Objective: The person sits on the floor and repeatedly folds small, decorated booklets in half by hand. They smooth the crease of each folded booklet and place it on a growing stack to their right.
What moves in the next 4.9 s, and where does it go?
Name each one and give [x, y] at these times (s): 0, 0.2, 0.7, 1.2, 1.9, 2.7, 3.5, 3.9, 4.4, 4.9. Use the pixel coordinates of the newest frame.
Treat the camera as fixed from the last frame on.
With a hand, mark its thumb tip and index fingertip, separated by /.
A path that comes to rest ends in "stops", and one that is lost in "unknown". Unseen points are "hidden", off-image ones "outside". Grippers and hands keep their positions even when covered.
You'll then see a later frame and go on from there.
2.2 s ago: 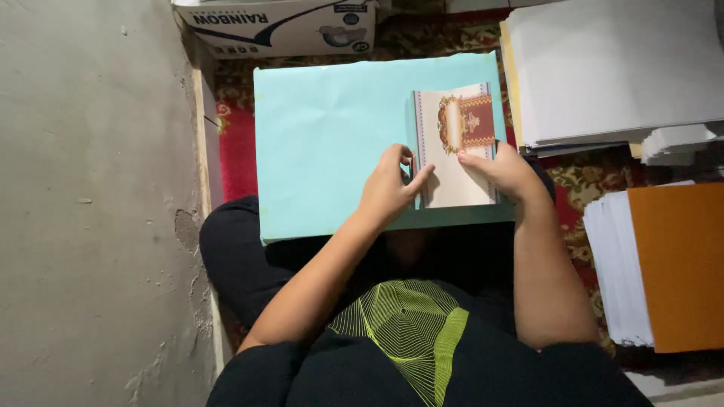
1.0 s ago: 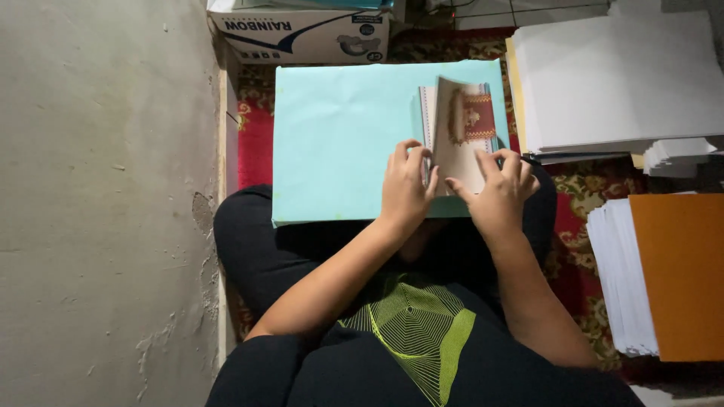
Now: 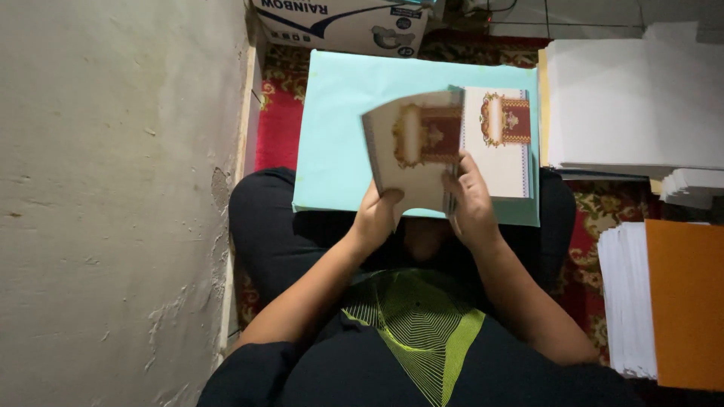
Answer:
cream card with maroon and gold ornament: [415, 153] [416, 152] [383, 142] [368, 147] [360, 152] [362, 151] [380, 155] stops
cream card with maroon and gold ornament: [497, 142] [497, 142] [497, 142] [497, 142] [497, 142] [513, 130] stops
stack of folded decorated cards: [494, 146] [494, 146] [494, 146] [494, 146] [494, 146] [506, 135] stops
left hand: [402, 193]/[409, 155] [388, 189]/[397, 172] [339, 153]/[326, 129] [317, 153]/[297, 131] [434, 160]/[434, 147] [421, 164]/[422, 147] [382, 156]/[372, 127] [380, 157]/[375, 128] [380, 134]/[373, 106] [379, 139]/[382, 122]
right hand: [440, 170]/[438, 152] [433, 161]/[450, 150] [418, 161]/[443, 117] [377, 183]/[386, 146] [559, 169]/[544, 165] [555, 156]/[548, 144] [392, 180]/[405, 147] [394, 151]/[409, 121] [395, 163]/[419, 130] [447, 188]/[449, 162]

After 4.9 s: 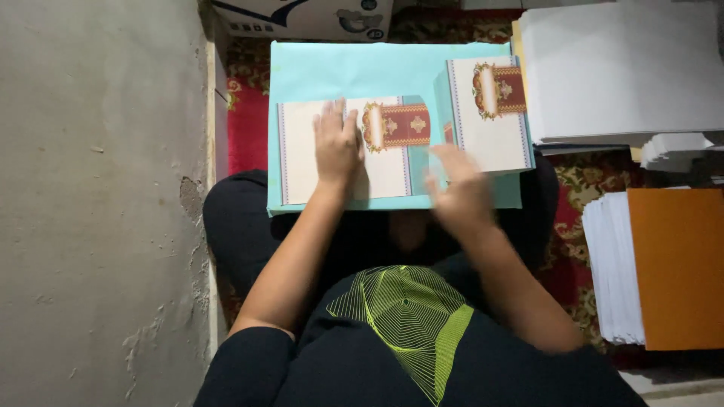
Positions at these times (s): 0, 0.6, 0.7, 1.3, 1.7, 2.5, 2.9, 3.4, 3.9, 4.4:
cream card with maroon and gold ornament: [490, 114] [480, 110] [484, 105] [431, 141] [369, 165] [350, 147] [357, 147] stops
left hand: [354, 130]/[355, 113] [450, 132]/[441, 122] [445, 129]/[442, 122] [387, 146]/[383, 147] [311, 150]/[350, 164] [289, 148]/[282, 142] [295, 145]/[283, 139] [294, 144]/[279, 136] [295, 146]/[280, 137] [341, 152]/[335, 132]
right hand: [427, 178]/[427, 150] [457, 163]/[463, 146] [476, 156]/[486, 135] [450, 156]/[429, 129] [393, 169]/[404, 153] [397, 165]/[419, 132] [376, 184]/[395, 152] [379, 173]/[398, 140] stops

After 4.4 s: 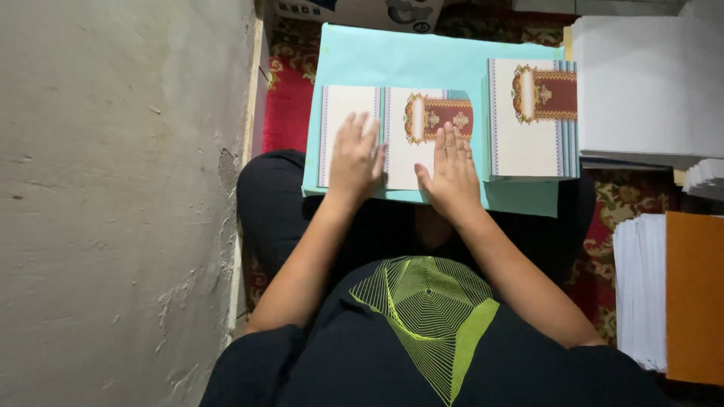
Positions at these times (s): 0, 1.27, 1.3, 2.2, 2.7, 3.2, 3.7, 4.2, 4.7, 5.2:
cream card with maroon and gold ornament: [525, 118] [525, 118] [525, 118] [525, 118] [525, 118] [525, 118] [426, 146] [405, 155] [407, 146] [403, 139]
left hand: [382, 142]/[379, 121] [399, 121]/[385, 92] [399, 115]/[386, 87] [402, 124]/[392, 95] [400, 125]/[393, 95] [435, 147]/[443, 126] [403, 153]/[404, 132] [387, 168]/[396, 153] [376, 141]/[357, 118] [344, 137]/[341, 116]
right hand: [416, 165]/[440, 132] [417, 153]/[440, 120] [418, 153]/[440, 120] [418, 155]/[441, 121] [478, 168]/[517, 135] [508, 162]/[514, 143] [484, 168]/[459, 157] [438, 171]/[454, 156] [440, 164]/[451, 138] [458, 175]/[466, 145]

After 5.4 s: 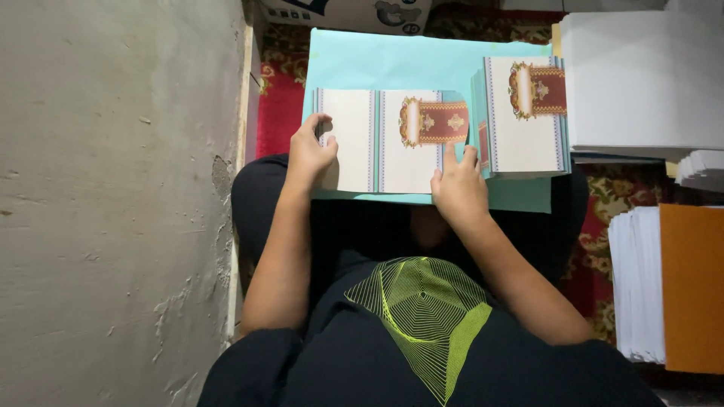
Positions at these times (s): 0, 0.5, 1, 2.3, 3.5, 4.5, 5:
left hand: [334, 138]/[331, 118] [328, 136]/[326, 118] [329, 137]/[325, 119] [392, 138]/[381, 108] [395, 127]/[378, 97] [386, 122]/[373, 92] [398, 171]/[395, 139]
right hand: [439, 173]/[451, 145] [436, 171]/[448, 143] [432, 177]/[447, 146] [403, 128]/[425, 96] [405, 155]/[425, 119] [404, 137]/[426, 106] [407, 149]/[429, 114]

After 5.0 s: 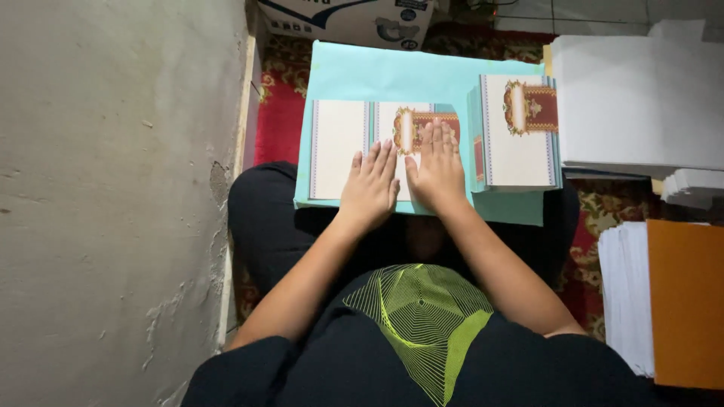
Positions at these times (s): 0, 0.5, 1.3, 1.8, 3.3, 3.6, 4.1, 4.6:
cream card with maroon and gold ornament: [518, 130] [518, 130] [518, 131] [453, 135] [395, 146] [389, 152] stops
left hand: [398, 182]/[395, 150] [389, 137]/[379, 107] [417, 147]/[425, 138] [464, 148]/[465, 142] [341, 138]/[331, 125] [328, 136]/[317, 128] stops
right hand: [406, 160]/[429, 127] [409, 140]/[430, 112] [481, 172]/[507, 163] [459, 191]/[454, 184] [439, 169]/[444, 156] [432, 180]/[446, 161] [423, 186]/[441, 160] [388, 184]/[394, 153]

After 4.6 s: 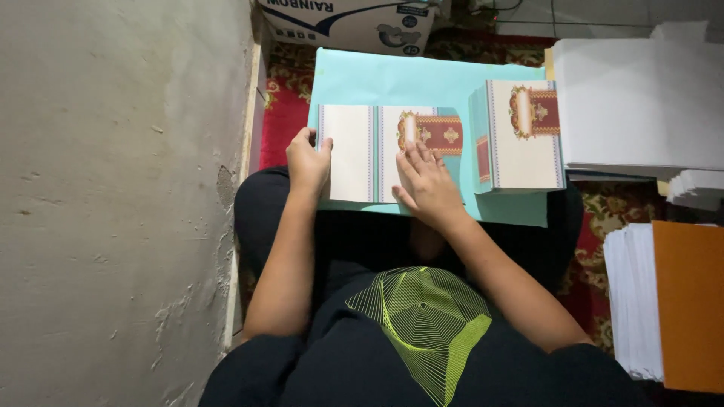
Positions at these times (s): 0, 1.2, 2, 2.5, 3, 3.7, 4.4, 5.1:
left hand: [329, 139]/[317, 133] [388, 161]/[381, 133] [398, 129]/[383, 99] [394, 147]/[384, 119] [397, 132]/[383, 105] [384, 139]/[385, 116] [382, 138]/[386, 118] [387, 139]/[390, 121]
right hand: [391, 188]/[398, 157] [410, 166]/[428, 135] [412, 144]/[430, 116] [409, 144]/[426, 116] [409, 188]/[427, 152] [487, 167]/[510, 149] [513, 178]/[567, 158] [514, 183]/[568, 149]

